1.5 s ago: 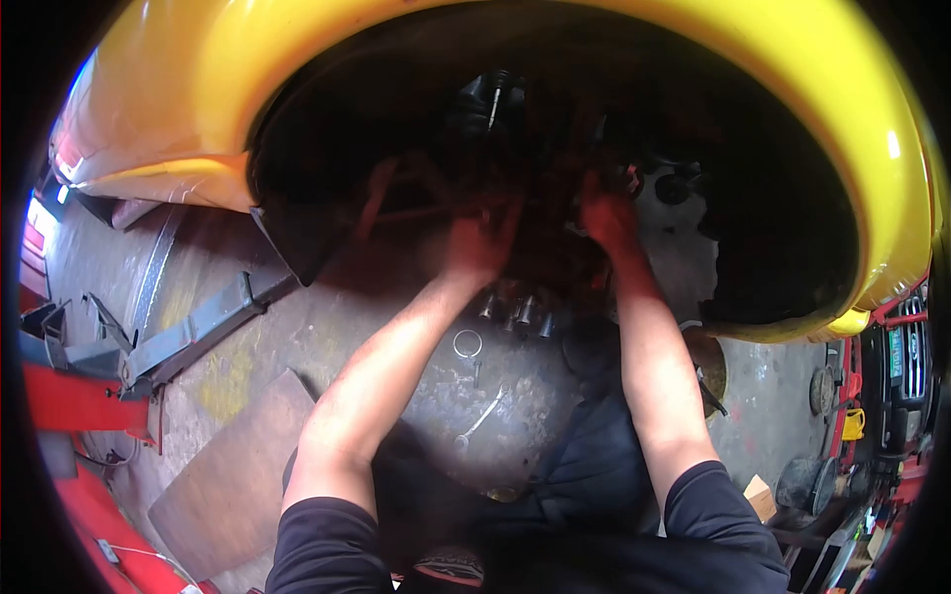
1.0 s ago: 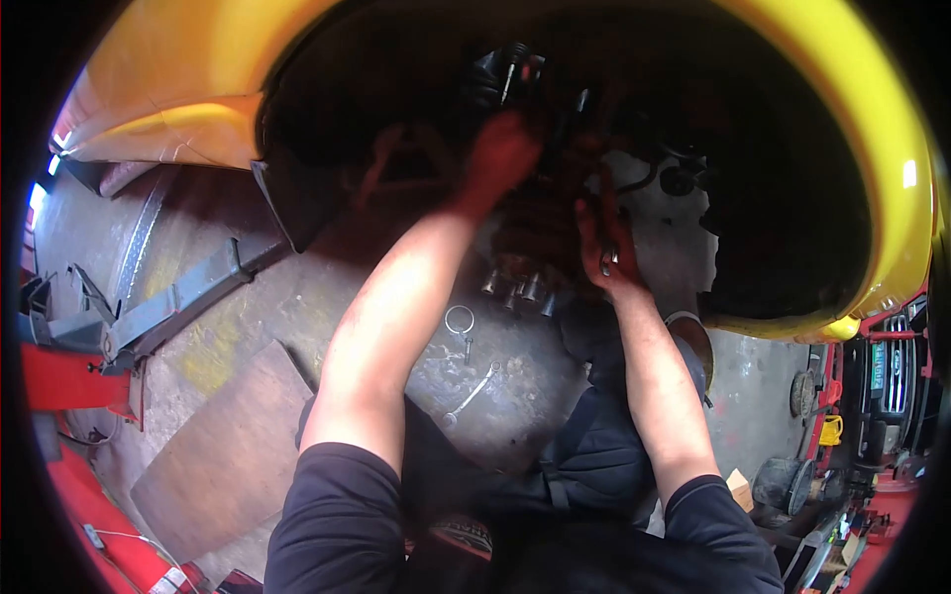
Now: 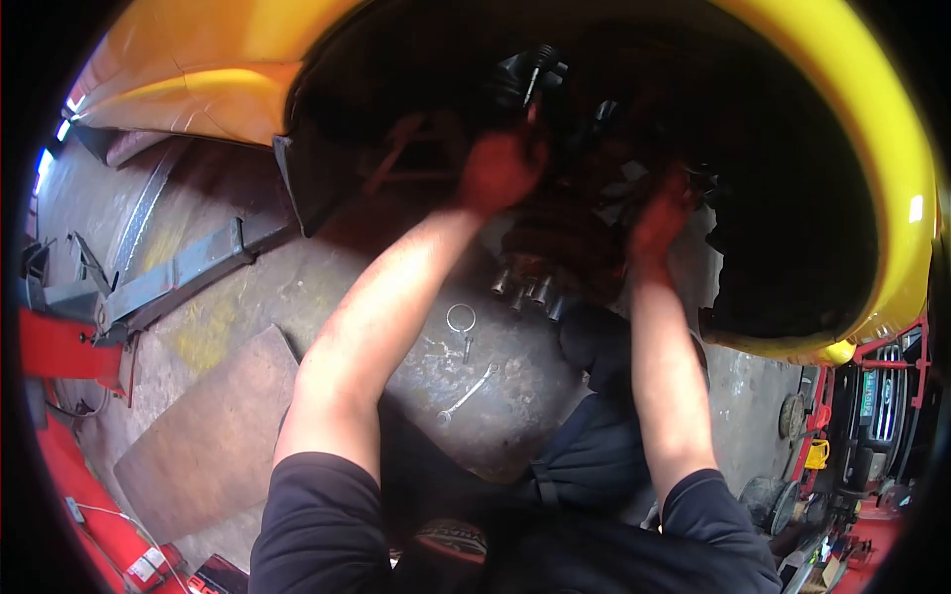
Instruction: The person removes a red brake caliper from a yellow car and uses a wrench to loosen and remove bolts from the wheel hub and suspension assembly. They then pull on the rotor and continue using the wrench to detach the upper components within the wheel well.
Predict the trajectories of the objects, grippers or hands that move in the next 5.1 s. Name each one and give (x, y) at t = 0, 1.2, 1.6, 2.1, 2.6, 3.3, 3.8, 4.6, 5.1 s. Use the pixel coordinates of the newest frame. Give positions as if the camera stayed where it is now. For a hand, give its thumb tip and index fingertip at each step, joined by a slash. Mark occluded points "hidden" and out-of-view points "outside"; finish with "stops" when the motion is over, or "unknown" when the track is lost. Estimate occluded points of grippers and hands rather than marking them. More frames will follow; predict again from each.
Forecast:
long steel wrench: (526, 146) (543, 136) (571, 124) (584, 127) (551, 190) (571, 124) (575, 134) (579, 150) (589, 117)
steel wrench with socket end: (681, 196) (654, 248) (636, 268) (646, 268) (695, 162) (634, 278) (686, 190) (689, 150) (638, 163)
left hand: (544, 148)/(544, 125) (562, 140)/(563, 121) (571, 126)/(568, 123) (586, 127)/(584, 127) (565, 188)/(565, 170) (574, 118)/(572, 109) (586, 139)/(585, 125) (584, 151)/(576, 142) (589, 132)/(586, 121)
right hand: (666, 170)/(660, 157) (638, 217)/(638, 204) (631, 225)/(611, 224) (634, 230)/(620, 222) (673, 139)/(667, 133) (629, 230)/(607, 230) (652, 171)/(646, 167) (655, 146)/(671, 143) (647, 130)/(654, 121)

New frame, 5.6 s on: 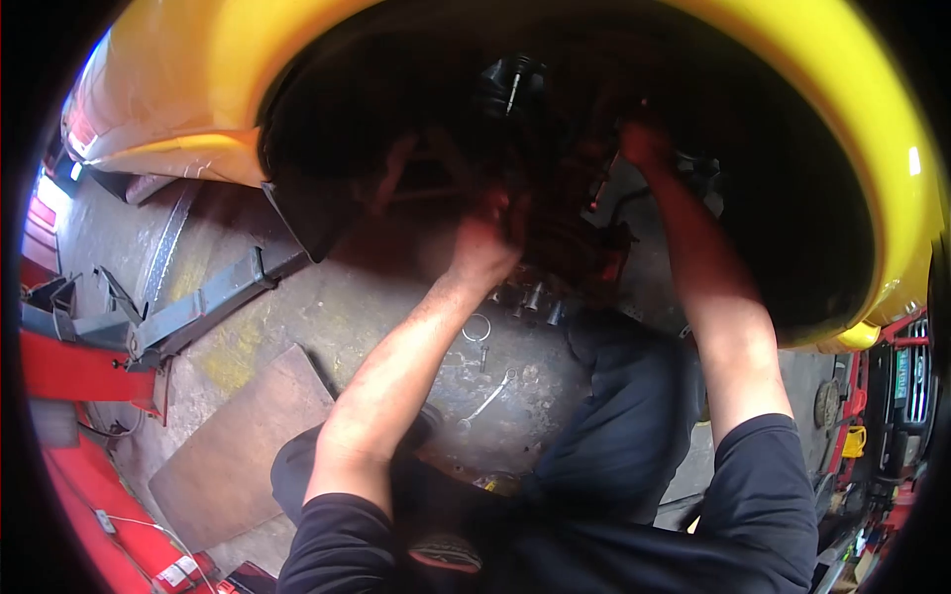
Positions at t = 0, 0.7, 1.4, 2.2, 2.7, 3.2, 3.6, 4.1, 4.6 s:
long steel wrench: (502, 214) (522, 172) (554, 128) (515, 133) (529, 146) (515, 129) (531, 139) (508, 139) (521, 159)
left hand: (519, 197)/(514, 176) (546, 167)/(542, 149) (551, 128)/(551, 127) (529, 140)/(532, 128) (557, 148)/(554, 134) (535, 127)/(533, 117) (560, 138)/(554, 133) (535, 130)/(531, 126) (552, 156)/(541, 136)
right hand: (628, 128)/(629, 116) (623, 125)/(625, 116) (621, 132)/(621, 126) (619, 121)/(620, 115) (617, 128)/(619, 126) (619, 126)/(622, 119) (619, 127)/(620, 119) (612, 122)/(615, 121) (612, 126)/(614, 129)

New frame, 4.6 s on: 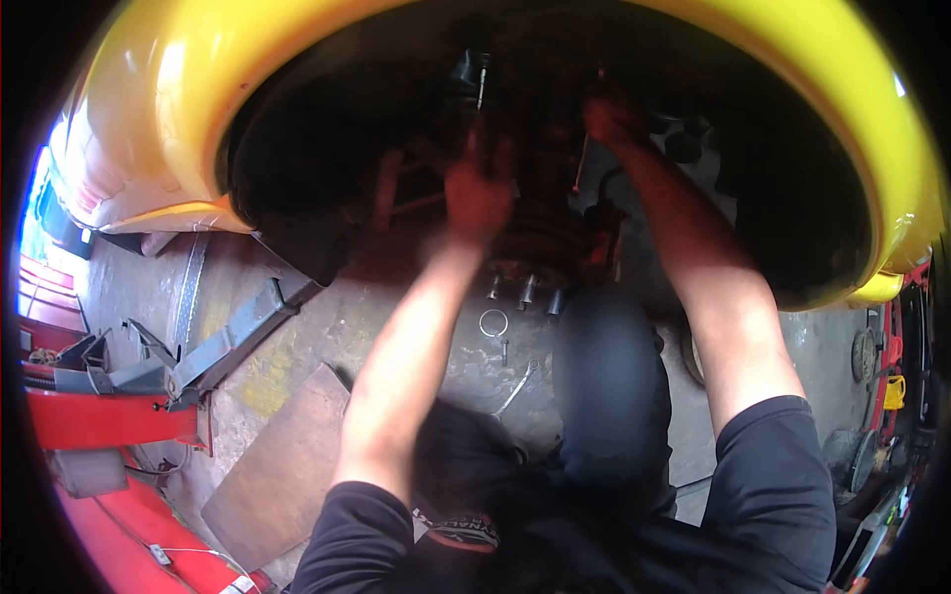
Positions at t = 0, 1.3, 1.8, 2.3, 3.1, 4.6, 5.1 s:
long steel wrench: (478, 160) (459, 195) (512, 122) (454, 223) (503, 120) (461, 166) (511, 121)
left hand: (507, 151)/(495, 133) (487, 180)/(468, 156) (506, 109)/(501, 104) (480, 201)/(469, 187) (500, 103)/(495, 103) (491, 162)/(486, 154) (516, 118)/(513, 108)

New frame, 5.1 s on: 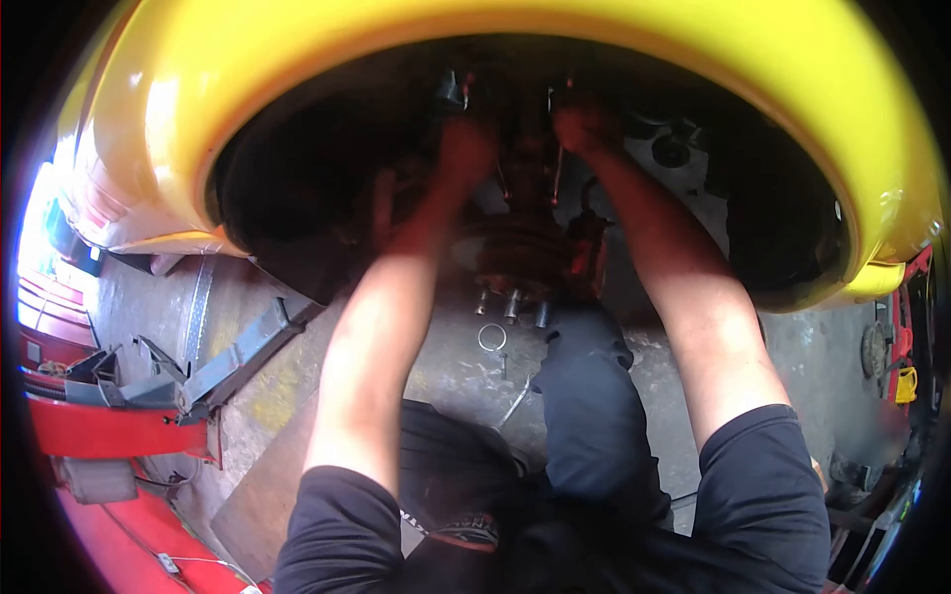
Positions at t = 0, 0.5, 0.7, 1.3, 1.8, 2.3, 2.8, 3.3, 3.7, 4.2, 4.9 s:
long steel wrench: (487, 140) (407, 215) (456, 161) (491, 138) (446, 238) (476, 145) (448, 236) (468, 146) (457, 177) (470, 146) (467, 140)
left hand: (492, 136)/(489, 126) (444, 198)/(437, 182) (468, 155)/(464, 142) (489, 126)/(484, 125) (464, 217)/(456, 198) (471, 142)/(470, 133) (473, 204)/(460, 184) (471, 140)/(467, 137) (478, 167)/(474, 157) (483, 151)/(484, 141) (481, 153)/(484, 142)
right hand: (557, 110)/(556, 101) (560, 114)/(559, 109) (563, 117)/(563, 112) (558, 106)/(560, 99) (561, 117)/(562, 108) (563, 116)/(562, 106) (561, 121)/(565, 118) (563, 116)/(564, 108) (565, 119)/(567, 113) (565, 117)/(565, 108) (564, 116)/(560, 98)

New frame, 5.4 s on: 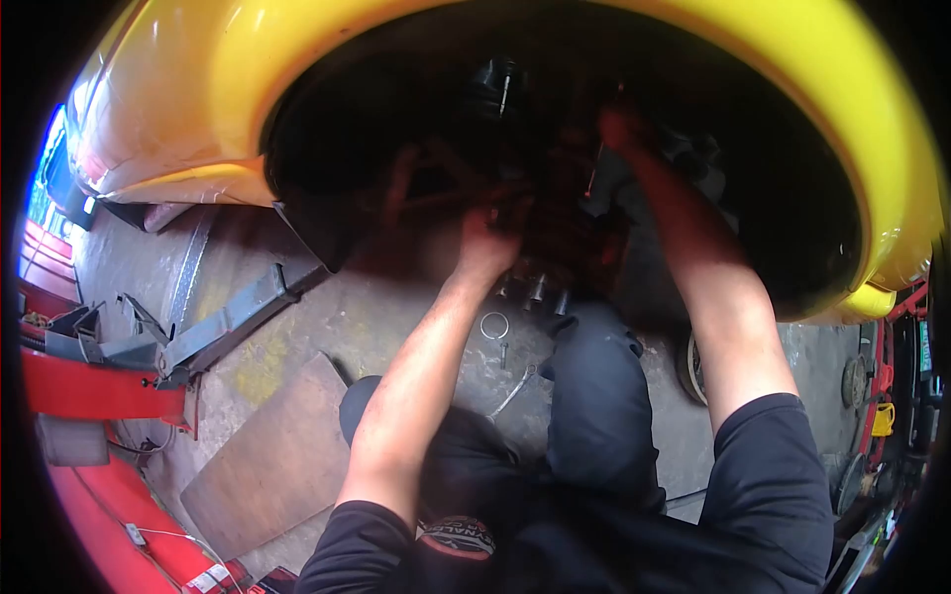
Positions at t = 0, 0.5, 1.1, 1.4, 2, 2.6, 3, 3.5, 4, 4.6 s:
long steel wrench: (493, 217) (527, 130) (478, 186) (529, 132) (488, 168) (493, 215) (521, 127) (519, 132) (509, 189) (499, 146)
steel wrench with socket end: (602, 143) (600, 144) (599, 142) (598, 142) (599, 143) (601, 142) (601, 142) (645, 146) (661, 130) (633, 217)
left hand: (519, 209)/(514, 194) (534, 122)/(523, 116) (509, 179)/(500, 159) (523, 124)/(524, 115) (513, 168)/(505, 145) (516, 201)/(510, 184) (520, 127)/(516, 124) (535, 138)/(533, 133) (533, 171)/(523, 162) (520, 140)/(507, 112)
right hand: (602, 115)/(600, 104) (602, 120)/(601, 111) (606, 115)/(605, 112) (604, 120)/(602, 116) (602, 118)/(602, 111) (606, 117)/(607, 110) (607, 110)/(606, 95) (635, 111)/(636, 105) (638, 103)/(645, 98) (649, 189)/(620, 207)

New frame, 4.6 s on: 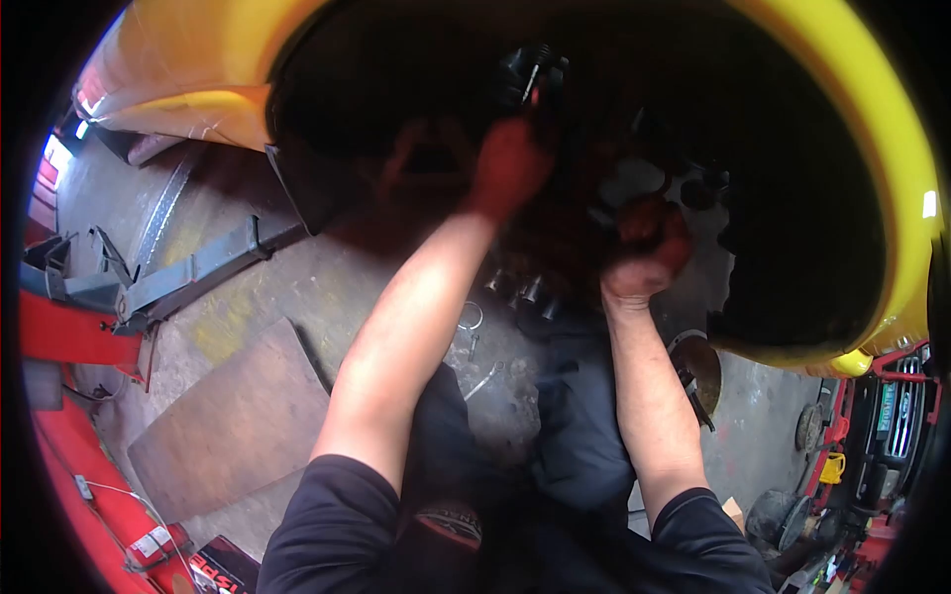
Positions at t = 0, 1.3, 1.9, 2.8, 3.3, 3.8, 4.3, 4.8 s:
long steel wrench: (528, 134) (523, 196) (546, 141) (562, 117) (508, 200) (551, 133) (555, 133) (559, 136)
steel wrench with socket end: (661, 241) (713, 183) (690, 212) (692, 228) (711, 181) (647, 268) (653, 259) (656, 271)
left hand: (553, 132)/(544, 100) (545, 179)/(544, 149) (569, 129)/(561, 113) (580, 114)/(572, 110) (534, 192)/(524, 175) (551, 101)/(551, 98) (557, 98)/(558, 96) (563, 102)/(562, 99)
right hand: (685, 216)/(649, 227) (714, 125)/(696, 122) (710, 171)/(687, 175) (703, 207)/(669, 212) (718, 129)/(696, 123) (647, 249)/(623, 257) (649, 238)/(626, 258) (660, 254)/(631, 266)

